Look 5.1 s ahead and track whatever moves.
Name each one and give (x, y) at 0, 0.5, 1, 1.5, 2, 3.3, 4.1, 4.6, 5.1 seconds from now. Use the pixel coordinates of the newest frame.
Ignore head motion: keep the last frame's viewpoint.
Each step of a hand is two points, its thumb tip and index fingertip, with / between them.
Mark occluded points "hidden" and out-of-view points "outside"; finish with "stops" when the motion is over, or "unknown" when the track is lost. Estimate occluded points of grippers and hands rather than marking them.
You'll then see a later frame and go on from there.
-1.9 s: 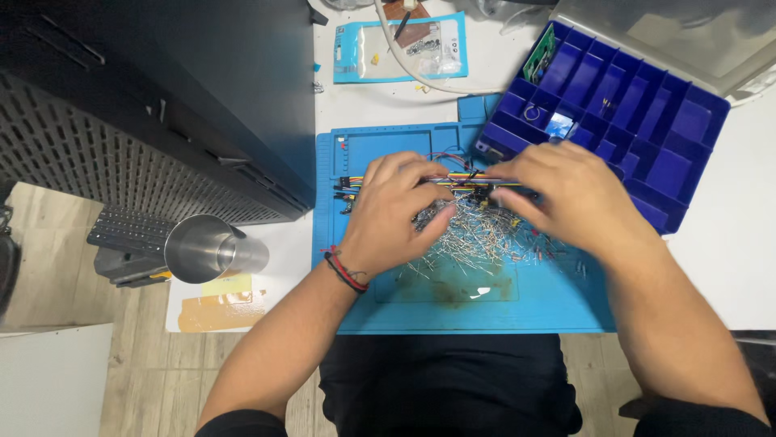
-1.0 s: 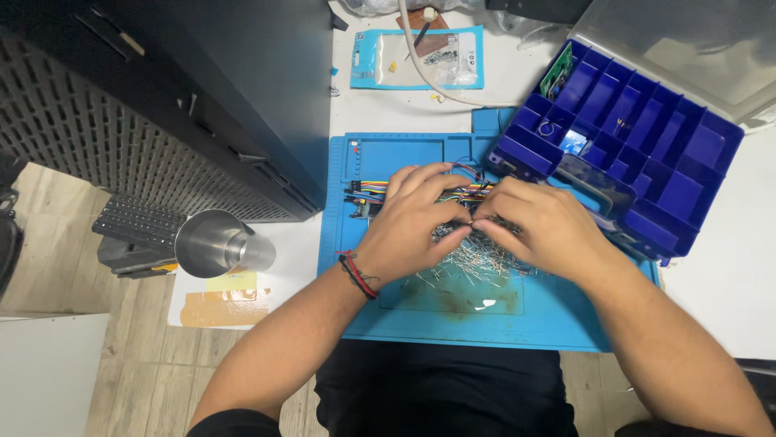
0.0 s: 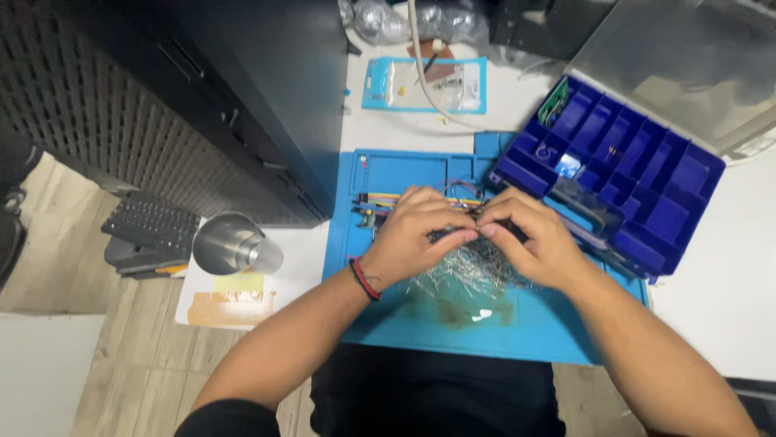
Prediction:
small thin-leaded electronic component: (477, 227) (476, 224) (479, 219) (479, 224) (479, 229) (479, 224) (477, 221) (517, 195) hidden
left hand: (472, 235)/(476, 226) (471, 234)/(475, 226) (471, 223)/(474, 217) (474, 228)/(475, 222) (476, 234)/(479, 227) (473, 228)/(477, 221) (468, 223)/(471, 217) (465, 219)/(465, 192) (451, 201)/(458, 194)
right hand: (482, 227)/(478, 224) (480, 227)/(478, 225) (485, 222)/(489, 218) (482, 224)/(487, 224) (477, 229)/(483, 229) (482, 223)/(483, 222) (483, 219)/(484, 218) (540, 187)/(528, 193) (655, 139)/(649, 98)

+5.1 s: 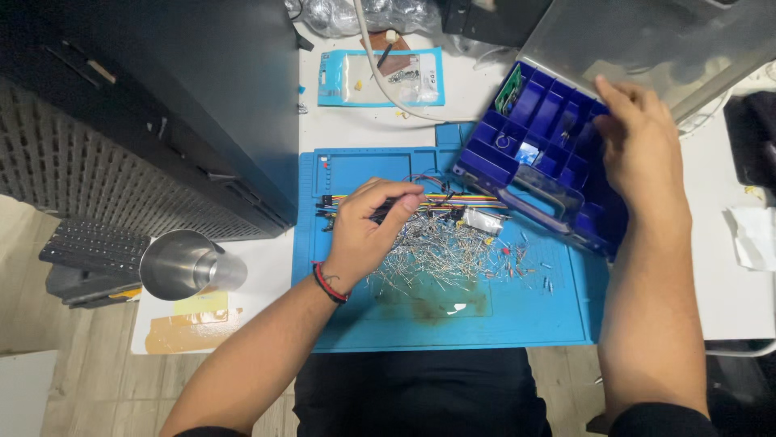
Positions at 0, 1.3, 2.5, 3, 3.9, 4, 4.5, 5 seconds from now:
thin blue wire: hidden hidden hidden hidden (441, 203) (446, 219) (439, 231) (386, 201)
left hand: (414, 199)/(421, 191) (396, 233)/(381, 197) (393, 187)/(386, 184) (410, 229)/(399, 169) (416, 215)/(417, 207) (441, 244)/(440, 236) (449, 255)/(463, 242) (365, 183)/(378, 161)
right hand: (605, 121)/(596, 81) (426, 235)/(397, 221) (413, 232)/(392, 219) (421, 208)/(406, 186) (466, 188)/(467, 186) (463, 193)/(461, 195) (445, 198)/(443, 197) (421, 238)/(419, 238)

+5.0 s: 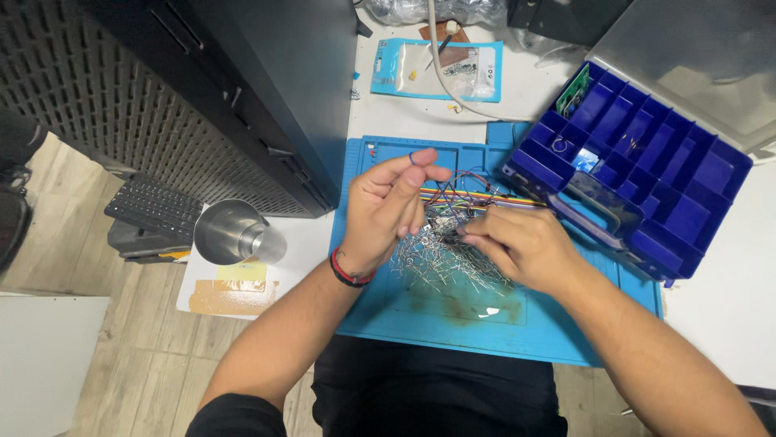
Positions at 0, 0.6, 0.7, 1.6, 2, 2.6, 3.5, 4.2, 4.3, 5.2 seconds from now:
thin blue wire: (434, 192) (486, 224) (504, 231) (470, 201) (489, 218) (490, 230) (484, 215) (483, 207) stops
left hand: (416, 172)/(431, 150) (467, 205)/(491, 194) (474, 221)/(495, 215) (471, 202)/(485, 184) (474, 229)/(496, 226) (481, 234)/(493, 222) (475, 215)/(485, 208) (473, 209)/(480, 204) (473, 207)/(479, 202) (474, 214)/(484, 209)
right hand: (466, 234)/(463, 234) (513, 264)/(507, 266) (526, 252)/(522, 256) (485, 231)/(481, 227) (495, 221)/(493, 215) (491, 223)/(493, 220) (494, 211)/(488, 213) (494, 206)/(487, 199) (479, 223)/(492, 194) (493, 207)/(495, 205)

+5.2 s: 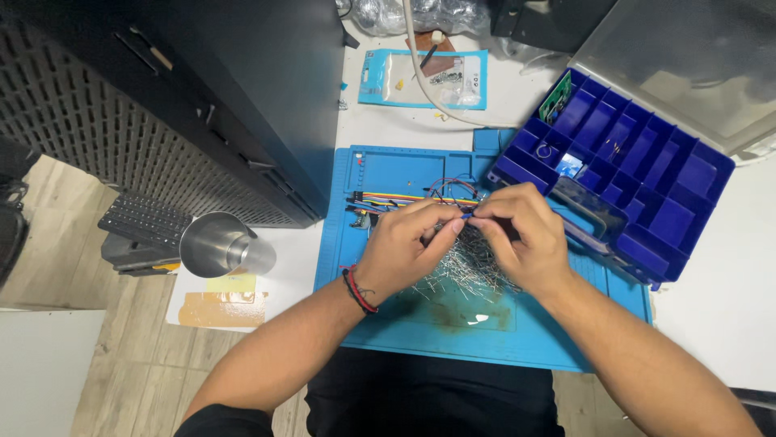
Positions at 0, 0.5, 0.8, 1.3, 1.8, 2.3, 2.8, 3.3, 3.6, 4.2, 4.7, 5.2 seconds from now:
thin blue wire: (467, 216) (468, 212) (460, 212) (461, 209) (459, 210) (564, 145) (554, 149) (544, 154) stops
potentiometer with white knob: (363, 220) (363, 220) (363, 220) (363, 220) (363, 220) (363, 220) hidden hidden hidden hidden (365, 224) (503, 183)
left hand: (456, 222)/(466, 218) (455, 218)/(461, 217) (450, 214)/(458, 212) (450, 220)/(457, 212) (452, 215)/(457, 209) (444, 217)/(448, 211) (438, 208)/(441, 209) (434, 203)/(437, 206) (422, 196)/(427, 193) (374, 213)/(372, 194) (368, 228)/(361, 218) (499, 194)/(489, 183)
right hand: (475, 216)/(477, 214) (482, 209)/(484, 211) (465, 218)/(458, 210) (463, 218)/(464, 199) (471, 216)/(463, 209) (575, 142)/(573, 136) (559, 151)/(557, 143) (565, 148)/(560, 136) (479, 206)/(478, 194) (479, 211)/(473, 198) (471, 215)/(467, 203) (494, 203)/(508, 165)

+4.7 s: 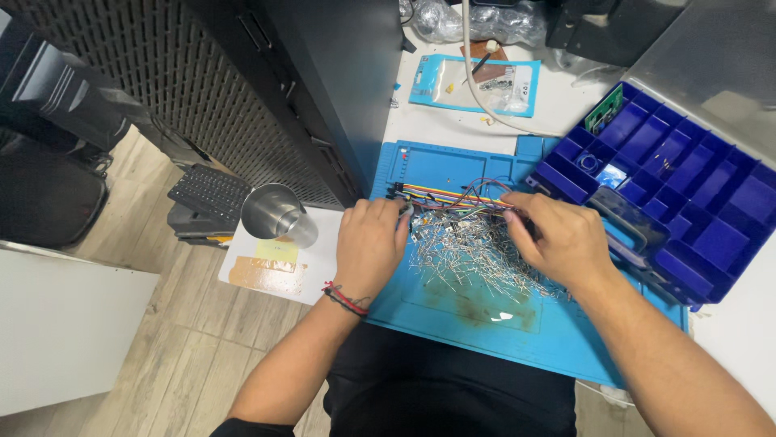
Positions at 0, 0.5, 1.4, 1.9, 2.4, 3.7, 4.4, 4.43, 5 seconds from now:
potentiometer with white knob: (405, 211) (540, 181) (682, 122) (575, 143) (569, 149) stops
left hand: (407, 215)/(402, 206) (536, 190)/(528, 180) (409, 144)/(456, 176) (403, 142)/(454, 174) (418, 144)/(433, 125) (407, 134)/(416, 81) (413, 288)/(393, 233) (416, 290)/(398, 236) (484, 266)/(488, 240)
right hand: (507, 212)/(505, 201) (531, 201)/(548, 165) (673, 128)/(714, 83) (580, 146)/(579, 131) (573, 192)/(569, 164) (492, 228)/(568, 172) (521, 314)/(527, 270) (519, 315)/(524, 273) (508, 298)/(498, 268)

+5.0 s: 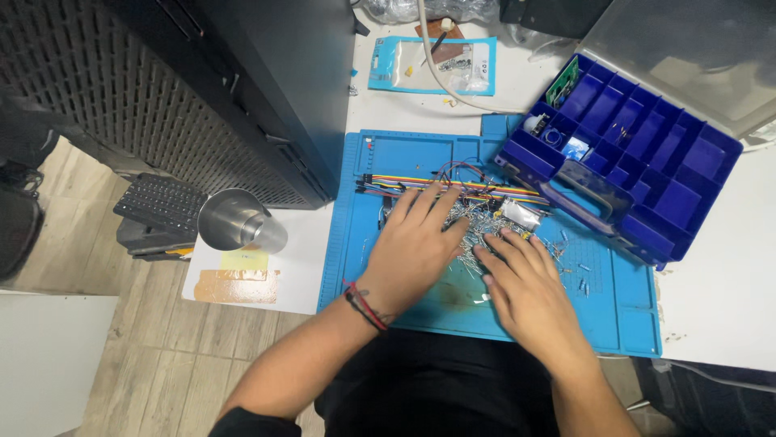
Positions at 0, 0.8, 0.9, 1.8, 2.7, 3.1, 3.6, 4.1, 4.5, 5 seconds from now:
left hand: (462, 249)/(464, 222) (436, 204)/(445, 162) (432, 198)/(436, 161) (430, 197)/(433, 176) (450, 228)/(447, 218) (455, 222)/(456, 213) (452, 232)/(447, 212) (465, 246)/(438, 223) (451, 225)/(444, 220) (465, 217)/(461, 210)
right hand: (489, 279)/(477, 249) (491, 263)/(490, 237) (485, 243)/(487, 227) (457, 221)/(449, 190) (460, 230)/(463, 222) (461, 226)/(464, 210) (566, 185)/(547, 135) (757, 152)/(714, 102) (476, 224)/(473, 205) (472, 216)/(470, 211)

